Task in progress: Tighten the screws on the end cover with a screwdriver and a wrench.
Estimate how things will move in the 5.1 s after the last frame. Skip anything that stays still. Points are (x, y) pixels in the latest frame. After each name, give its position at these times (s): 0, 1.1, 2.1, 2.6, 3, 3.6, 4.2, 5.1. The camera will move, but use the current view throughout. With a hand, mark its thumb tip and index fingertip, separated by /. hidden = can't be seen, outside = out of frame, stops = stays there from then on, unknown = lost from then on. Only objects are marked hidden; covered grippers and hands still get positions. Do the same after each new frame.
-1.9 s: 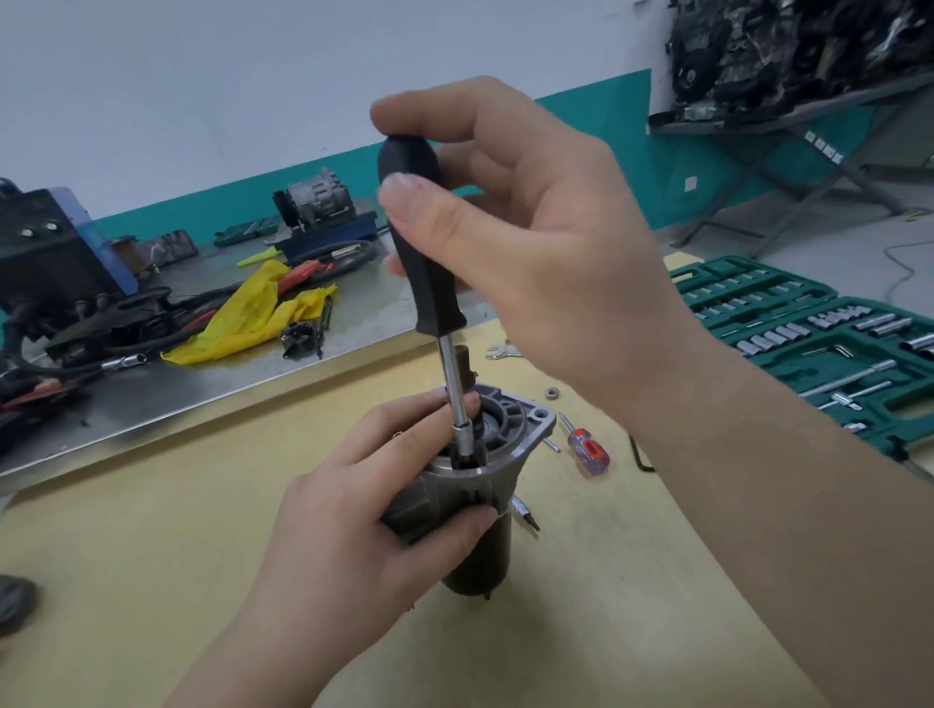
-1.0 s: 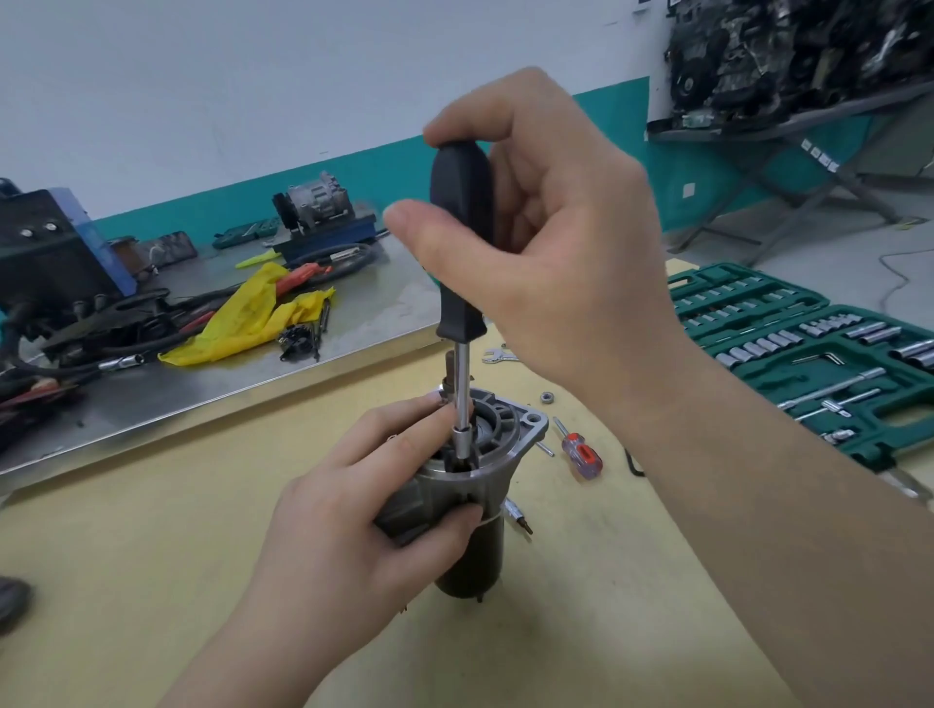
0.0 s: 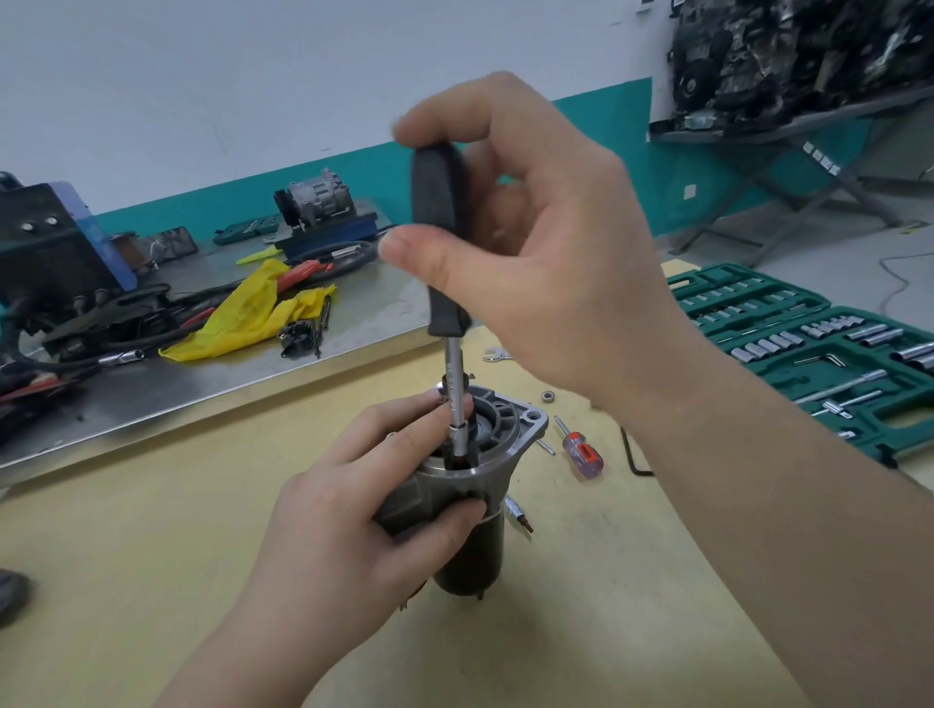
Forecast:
starter motor with silver end cover: (464, 476) (461, 477) (459, 480) (462, 480) (462, 481) (459, 477) (448, 482) (363, 515)
black-handled screwdriver: (450, 307) (438, 308) (441, 311) (434, 316) (436, 313) (426, 313) (544, 240) (482, 477)
left hand: (472, 517)/(469, 411) (469, 508)/(463, 407) (487, 543)/(465, 406) (467, 568)/(474, 414) (483, 565)/(469, 406) (485, 530)/(468, 405) (482, 558)/(412, 365) unknown
right hand: (408, 229)/(419, 159) (412, 219)/(402, 143) (381, 232)/(406, 172) (421, 217)/(335, 204) (431, 212)/(349, 210) (394, 219)/(388, 216) (524, 119)/(520, 114) (446, 496)/(408, 437)

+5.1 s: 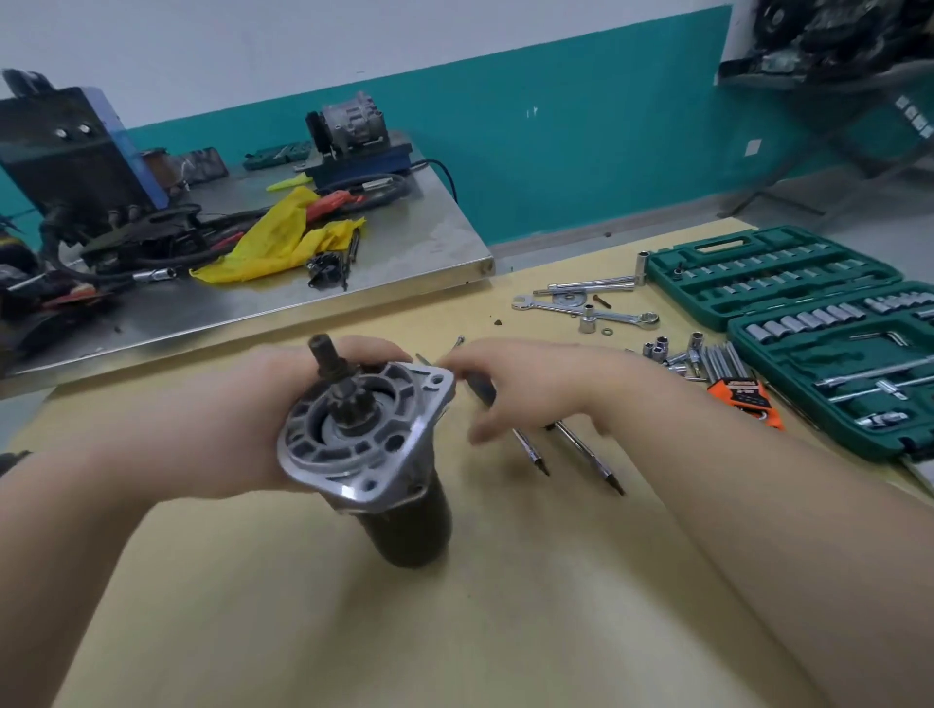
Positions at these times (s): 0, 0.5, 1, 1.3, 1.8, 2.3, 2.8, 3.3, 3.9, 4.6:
starter motor with silver end cover: (385, 442) (353, 451) (344, 441) (344, 430) (343, 432) (331, 451) (328, 455) (326, 481) (330, 488) (322, 455)
long metal screw: hidden (424, 362) (424, 362) (424, 362) (408, 362) (383, 363) (343, 364) hidden hidden (328, 451)
right hand: (465, 434)/(431, 374) (377, 538)/(349, 424) (360, 542)/(354, 400) (365, 537)/(359, 383) (433, 378)/(427, 371) (450, 394)/(431, 400) (351, 331)/(298, 313) (263, 449)/(240, 444) (258, 478)/(287, 456) (342, 478)/(341, 435)

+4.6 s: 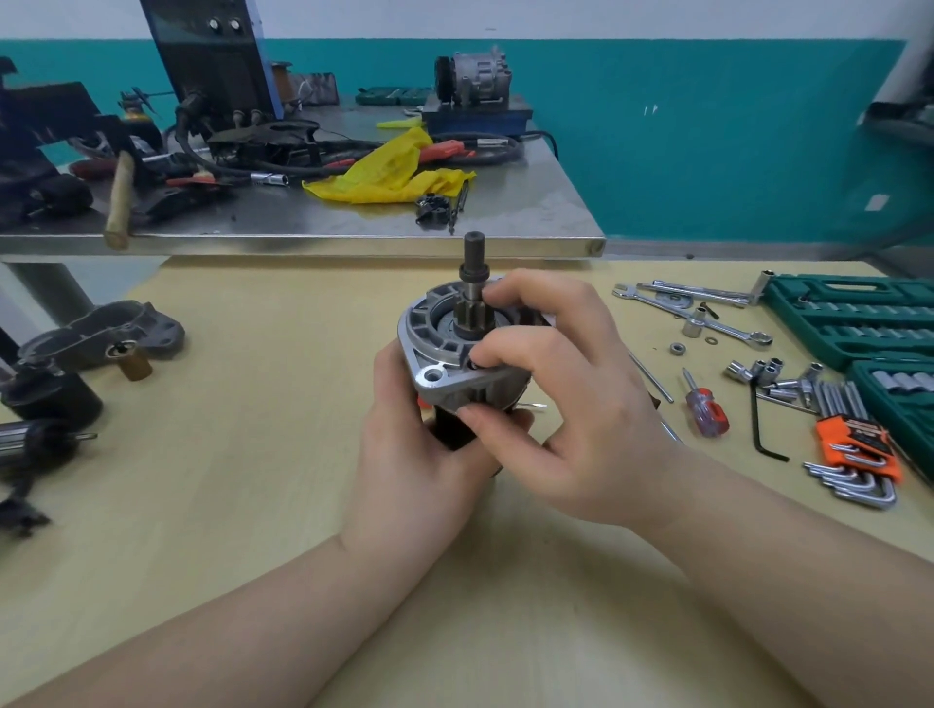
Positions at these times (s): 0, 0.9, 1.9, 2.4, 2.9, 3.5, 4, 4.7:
starter motor with silver end cover: (464, 365) (473, 371) (484, 381) (479, 378) (479, 375) (491, 393) (474, 369) (486, 378)
black-handled screwdriver: (656, 409) (656, 409) (714, 100) (662, 129) (672, 122) (619, 136) (641, 23) (590, 102)
long metal screw: (473, 362) (502, 354) (519, 386) (513, 380) (513, 376) (528, 426) (498, 375) (517, 381)
left hand: (511, 415)/(443, 332) (531, 450)/(416, 289) (534, 468)/(426, 295) (533, 464)/(427, 294) (536, 460)/(425, 294) (533, 470)/(450, 301) (524, 449)/(437, 285) (530, 452)/(466, 297)
right hand: (478, 391)/(487, 350) (629, 313)/(623, 290) (694, 68)/outside (619, 121)/outside (619, 123)/outside (544, 87)/outside (537, 42)/outside (471, 51)/outside

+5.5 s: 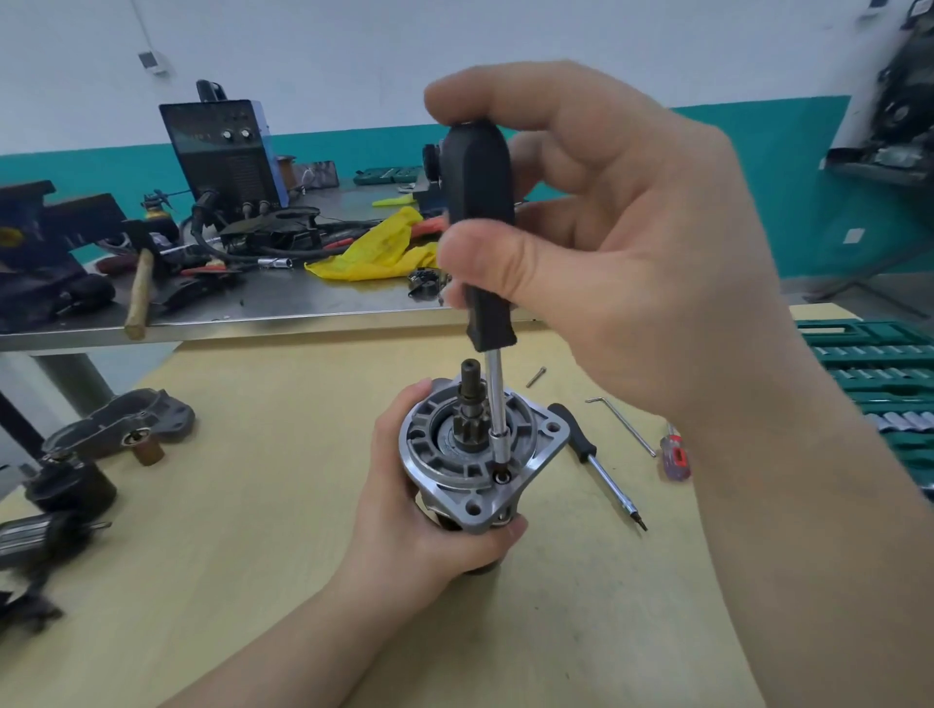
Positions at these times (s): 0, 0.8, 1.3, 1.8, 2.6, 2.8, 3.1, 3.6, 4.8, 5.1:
black-handled screwdriver: (490, 309) (486, 313) (492, 312) (498, 310) (493, 301) (487, 308) (466, 304) (482, 297) stops
long metal screw: (502, 476) (501, 478) (502, 477) (499, 478) (491, 464) (493, 465) (488, 458) stops
right hand: (430, 225)/(410, 145) (476, 243)/(448, 144) unknown

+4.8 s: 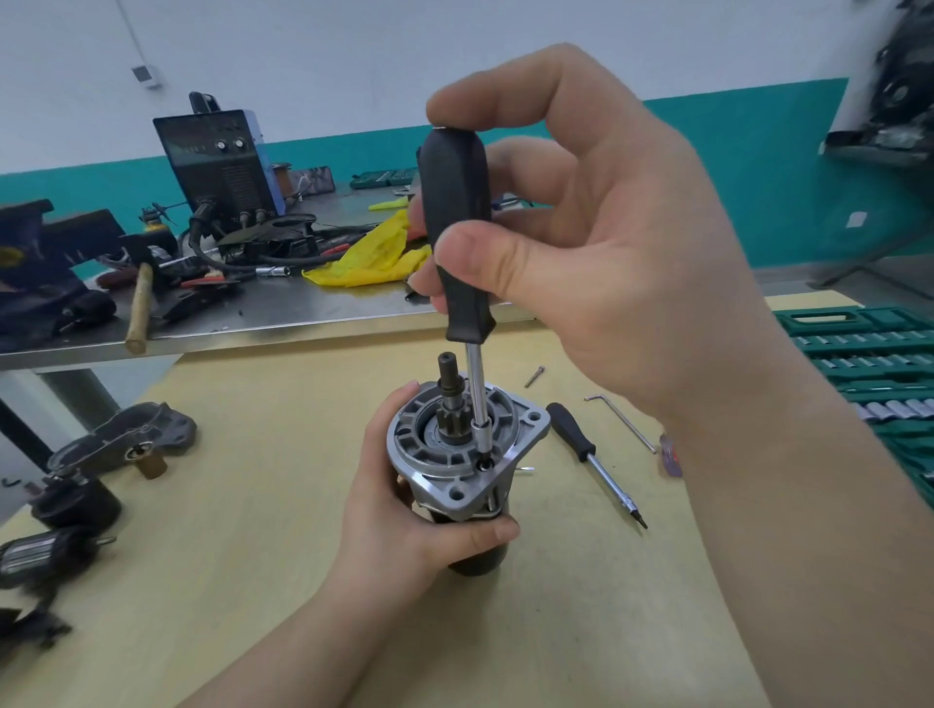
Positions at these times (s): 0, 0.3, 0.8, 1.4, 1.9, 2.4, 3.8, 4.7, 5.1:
black-handled screwdriver: (468, 307) (479, 303) (486, 312) (487, 297) (478, 303) hidden (647, 427) (607, 451) (607, 451)
silver hex key: (625, 420) (625, 420) (625, 420) (625, 420) (625, 420) (625, 420) (625, 420) (578, 348) (473, 389)
left hand: (515, 539)/(437, 389) (514, 537)/(435, 389) (513, 540)/(437, 392) (507, 530)/(431, 386) (510, 531)/(435, 388) (510, 537)/(435, 392) (515, 532)/(423, 386) (514, 533)/(428, 387) (516, 518)/(434, 389)
right hand: (446, 247)/(454, 142) (420, 216)/(437, 137) (414, 225)/(440, 129) (415, 207)/(452, 124) (446, 227)/(436, 130) (475, 209)/(447, 126) (610, 375)/(592, 353) (577, 330)/(572, 338) (499, 346)/(465, 304)

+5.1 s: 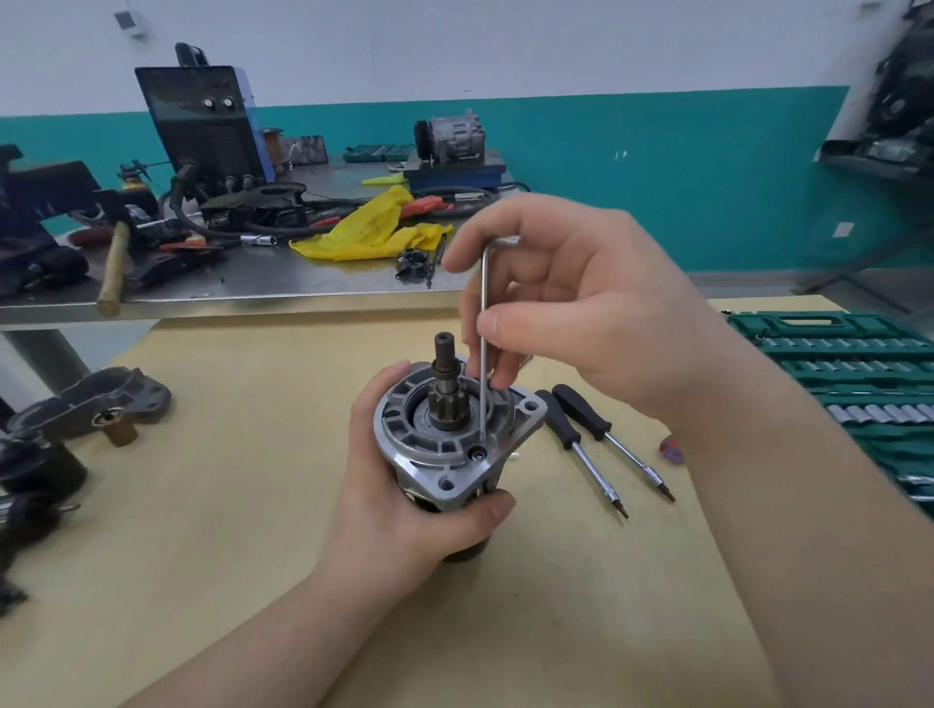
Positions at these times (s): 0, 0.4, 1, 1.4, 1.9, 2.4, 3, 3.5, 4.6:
starter motor with silver end cover: (452, 445) (447, 444) (422, 424) (420, 426) (430, 430) (421, 424) (429, 433) (434, 436) (425, 429)
silver hex key: (483, 339) (460, 359) (430, 349) (414, 379) (402, 377) (390, 352) (398, 378) (399, 370) (386, 372)
left hand: (499, 501)/(423, 366) (496, 501)/(418, 365) (474, 474)/(392, 354) (477, 474)/(394, 353) (478, 486)/(399, 359) (477, 477)/(392, 356) (483, 473)/(391, 352) (482, 490)/(401, 362) (481, 481)/(395, 355)
right hand: (494, 323)/(462, 275) (478, 343)/(447, 310) (466, 275)/(413, 285) (389, 261)/(370, 257) (419, 274)/(420, 282) (427, 293)/(411, 222) (402, 306)/(387, 314) (407, 263)/(402, 295) (405, 280)/(380, 281)

